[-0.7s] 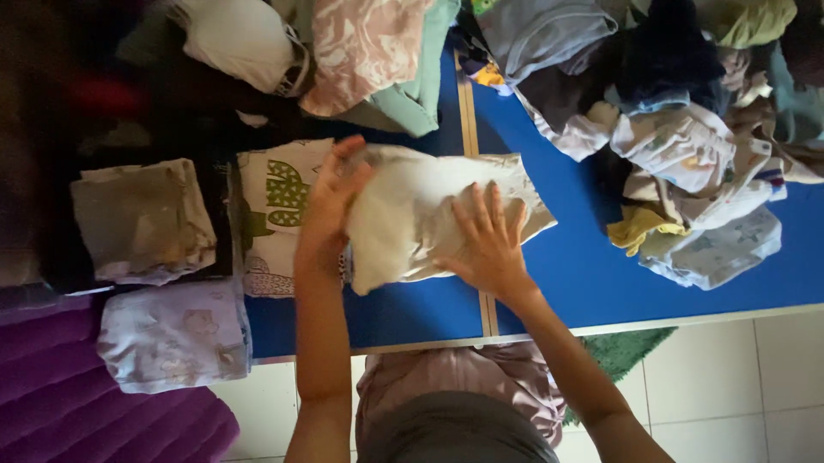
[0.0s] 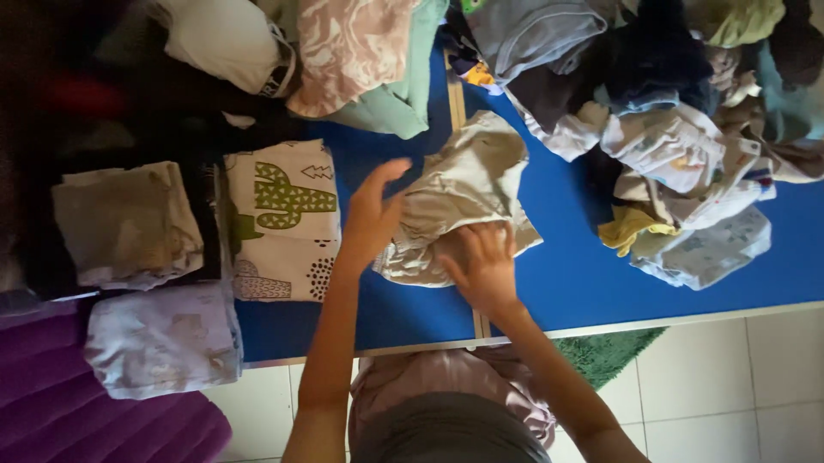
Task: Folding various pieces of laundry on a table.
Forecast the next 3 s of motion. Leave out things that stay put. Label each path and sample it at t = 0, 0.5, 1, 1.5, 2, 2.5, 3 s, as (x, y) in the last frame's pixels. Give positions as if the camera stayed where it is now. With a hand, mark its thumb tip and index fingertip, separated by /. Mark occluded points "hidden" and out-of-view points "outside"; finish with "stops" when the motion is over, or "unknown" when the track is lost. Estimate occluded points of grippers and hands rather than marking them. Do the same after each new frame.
light beige shorts: (463, 203) (457, 201) (465, 200) (452, 216) (437, 161) (466, 194) (432, 224)
left hand: (408, 197)/(410, 165) (377, 240)/(365, 209) (386, 237)/(368, 206) (391, 234)/(381, 218) (289, 145)/(301, 137) (376, 197)/(380, 191) (382, 220)/(390, 187)
right hand: (440, 260)/(461, 229) (405, 252)/(391, 227) (400, 251)/(386, 225) (458, 167)/(445, 157) (516, 129)/(533, 109) (509, 191)/(536, 137) (466, 212)/(484, 188)

